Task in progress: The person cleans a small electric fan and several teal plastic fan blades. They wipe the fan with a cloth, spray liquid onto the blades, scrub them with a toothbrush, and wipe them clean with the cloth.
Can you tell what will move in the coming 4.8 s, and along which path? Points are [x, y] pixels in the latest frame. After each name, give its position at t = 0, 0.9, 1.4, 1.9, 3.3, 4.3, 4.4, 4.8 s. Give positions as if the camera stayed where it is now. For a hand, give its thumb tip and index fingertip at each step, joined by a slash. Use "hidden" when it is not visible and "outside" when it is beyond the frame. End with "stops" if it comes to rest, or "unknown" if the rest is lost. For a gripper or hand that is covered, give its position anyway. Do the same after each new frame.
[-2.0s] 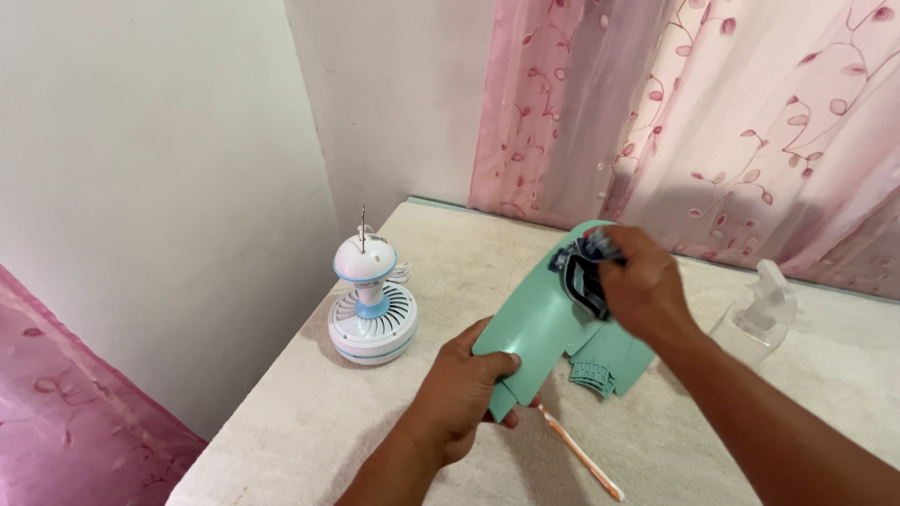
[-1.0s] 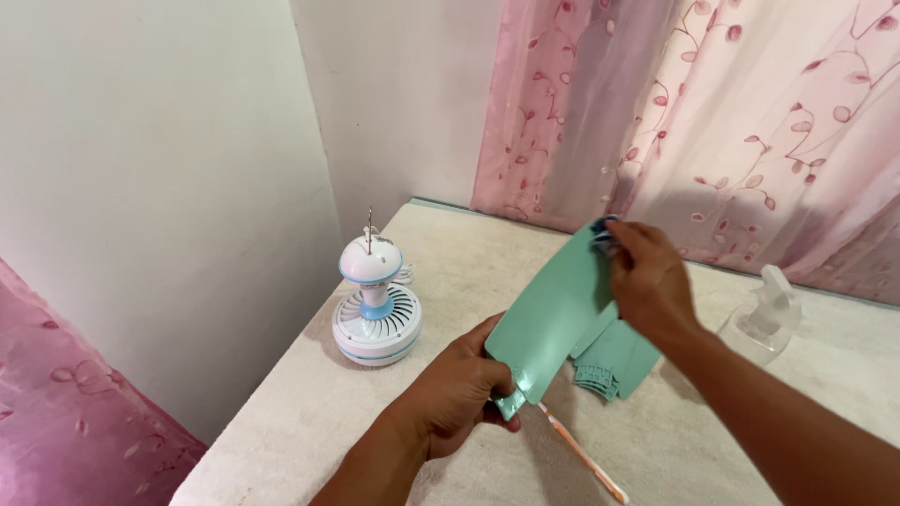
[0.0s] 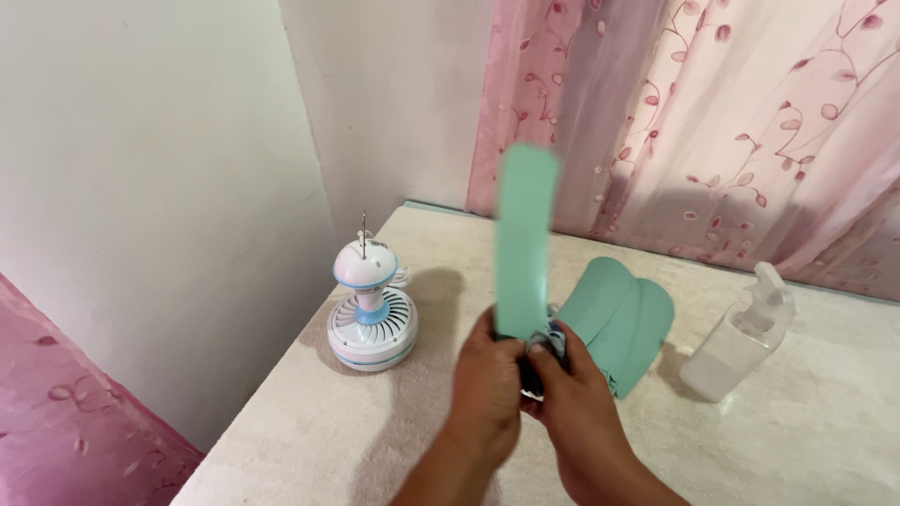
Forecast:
teal plastic fan blade: [523, 253] [454, 269] [429, 275] [424, 279] [493, 294] [534, 335] [526, 286] [540, 327]
blue patterned cloth: [543, 351] [579, 365] [555, 333] [584, 326] [555, 311] [529, 272] [504, 302] [560, 253]
left hand: [522, 345]/[524, 304] [516, 303]/[537, 322] [509, 300]/[538, 316] [508, 304]/[539, 309] [532, 346]/[541, 325] [502, 308]/[564, 342] [483, 301]/[546, 328] [500, 307]/[561, 351]
right hand: [541, 342]/[542, 325] [587, 291]/[564, 308] [562, 350]/[558, 296] [608, 292]/[578, 304] [575, 303]/[567, 281] [534, 302]/[537, 257] [516, 346]/[513, 294] [582, 277]/[570, 232]

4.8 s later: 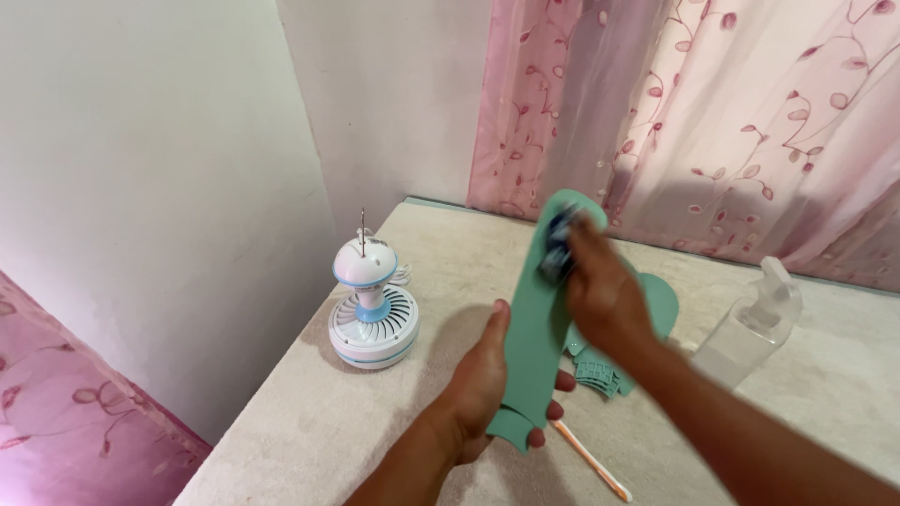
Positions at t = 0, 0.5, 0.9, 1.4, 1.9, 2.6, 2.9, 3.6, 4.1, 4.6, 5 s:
teal plastic fan blade: [540, 320] [529, 302] [534, 301] [529, 310] [575, 266] [557, 279] [530, 294] [567, 316] [539, 328] [539, 333] [554, 336]
blue patterned cloth: [560, 245] [507, 279] [524, 297] [557, 258] [542, 357] [555, 386] [588, 307] [501, 354] [548, 282] [593, 267] [641, 261]
left hand: [498, 300]/[561, 344] [485, 301]/[543, 339] [489, 294]/[544, 335] [491, 297]/[545, 338] [525, 317]/[526, 295] [529, 322]/[535, 305] [482, 312]/[495, 301] [480, 295]/[519, 311] [495, 323]/[508, 311] [490, 326]/[505, 309] [483, 339]/[491, 326]
right hand: [582, 269]/[570, 223] [518, 315]/[515, 264] [551, 328]/[536, 275] [571, 285]/[573, 242] [537, 311]/[544, 309] [570, 305]/[546, 329] [583, 304]/[590, 283] [517, 361]/[500, 317] [558, 307]/[551, 277] [597, 270]/[596, 259] [617, 253]/[646, 259]

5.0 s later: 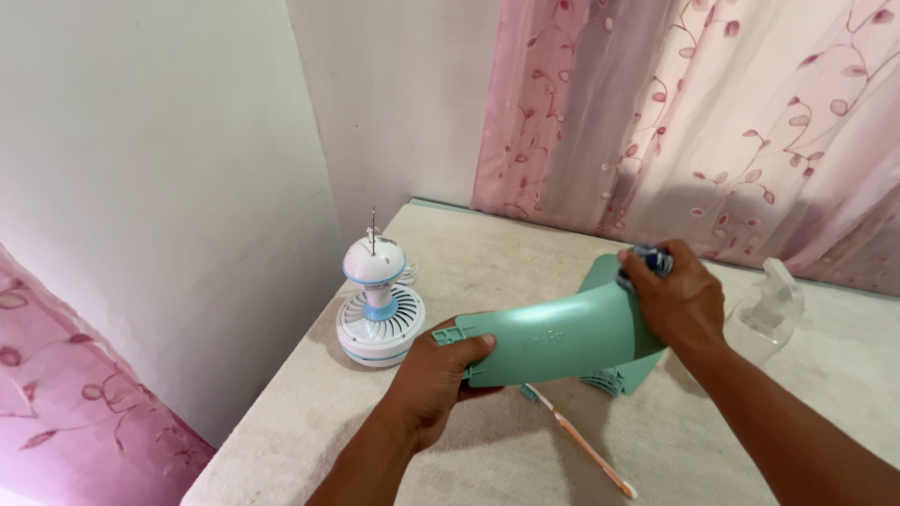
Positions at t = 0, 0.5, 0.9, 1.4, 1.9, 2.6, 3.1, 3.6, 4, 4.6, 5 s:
teal plastic fan blade: [560, 336] [563, 344] [531, 373] [536, 369] [537, 358] [519, 305] [488, 273] [481, 274] [493, 284] [453, 280] [466, 263]
blue patterned cloth: [645, 264] [614, 244] [556, 258] [559, 247] [582, 241] [546, 298] [550, 317] [537, 286] [496, 238] [521, 283] [576, 294]
left hand: [491, 338]/[497, 326] [537, 348]/[519, 349] [550, 323]/[549, 321] [550, 324]/[549, 324] [543, 326]/[552, 332] [508, 268]/[523, 271] [514, 273]/[534, 286] [497, 280]/[544, 299] [564, 337]/[575, 328] [499, 298]/[514, 292] [519, 294]/[531, 291]
right hand: [622, 256]/[651, 262] [602, 217]/[622, 238] [548, 260]/[554, 231] [565, 246]/[573, 223] [594, 216]/[577, 229] [541, 293]/[531, 306] [562, 300]/[548, 334] [540, 290]/[536, 270] [508, 251]/[495, 220] [540, 288]/[519, 252] [560, 289]/[573, 280]

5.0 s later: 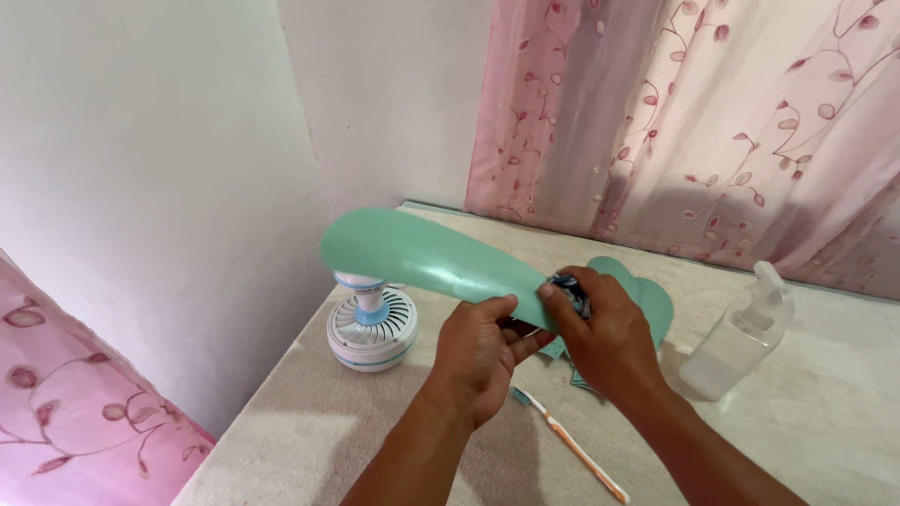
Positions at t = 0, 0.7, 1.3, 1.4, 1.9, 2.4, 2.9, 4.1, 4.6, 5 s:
teal plastic fan blade: [457, 267] [470, 296] [452, 292] [451, 289] [493, 276] [491, 253] [505, 265] [542, 263] [518, 270] [513, 296]
blue patterned cloth: [568, 295] [523, 284] [526, 334] [539, 337] [543, 308] [541, 318] [559, 311] [581, 310] [513, 295] [489, 288]
left hand: [511, 297]/[523, 294] [474, 282]/[527, 284] [425, 267]/[500, 279] [423, 265]/[494, 278] [542, 283]/[531, 278] [512, 301]/[514, 292] [541, 311]/[551, 276] [570, 335]/[569, 305] [503, 294]/[469, 268] [461, 258]/[447, 252]
right hand: [552, 291]/[565, 281] [522, 297]/[521, 277] [532, 358]/[527, 303] [541, 364]/[542, 309] [538, 326]/[549, 295] [525, 351]/[544, 297] [575, 273]/[528, 286] [607, 259]/[559, 279] [557, 300]/[535, 293] [563, 321]/[524, 323]

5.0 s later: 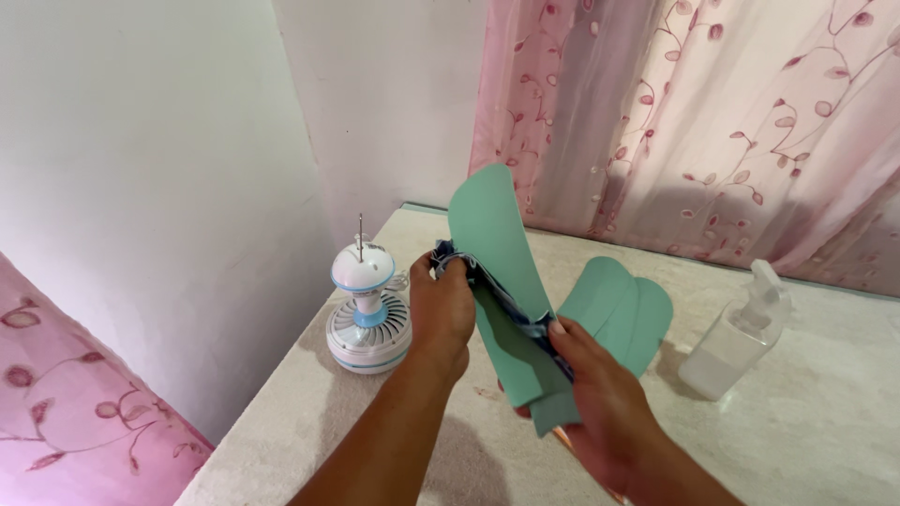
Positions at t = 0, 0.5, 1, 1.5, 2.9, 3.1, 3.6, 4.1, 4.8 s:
teal plastic fan blade: [509, 295] [527, 269] [527, 284] [549, 329] [581, 304] [582, 289] [607, 274] [624, 235] [634, 230]
blue patterned cloth: [485, 288] [527, 309] [520, 308] [525, 314] [543, 245] [553, 253] [535, 306] [536, 289] [512, 287]
left hand: [456, 259]/[443, 253] [513, 316]/[533, 347] [505, 297]/[500, 316] [502, 255]/[510, 277] [530, 246]/[538, 262] [554, 284]/[561, 298] [486, 297]/[501, 284] [543, 306]/[512, 265] [515, 281]/[512, 277]
right hand: [558, 320]/[521, 322] [577, 298]/[563, 291] [565, 320]/[543, 308] [565, 321]/[547, 336] [604, 298]/[590, 325] [603, 283]/[587, 305] [632, 275]/[614, 277] [593, 273]/[585, 262] [601, 265]/[593, 249]

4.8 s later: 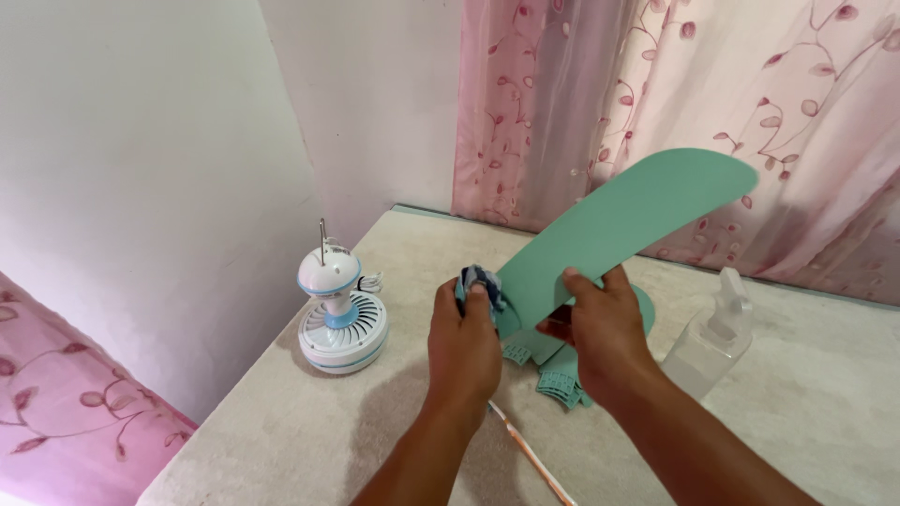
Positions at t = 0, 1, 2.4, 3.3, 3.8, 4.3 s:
teal plastic fan blade: [605, 235] [605, 230] [616, 199] [600, 198] [592, 205] [584, 218]
blue patterned cloth: [481, 290] [477, 313] [496, 296] [491, 292] [505, 304] [492, 354]
left hand: [481, 284]/[484, 279] [456, 300]/[492, 301] [494, 291]/[497, 297] [507, 305]/[495, 287] [514, 316]/[505, 288] [474, 301]/[490, 316]
right hand: [569, 269]/[566, 253] [567, 267]/[560, 259] [556, 260]/[542, 256] [540, 272]/[520, 276] [544, 270]/[529, 277] [541, 282]/[523, 285]

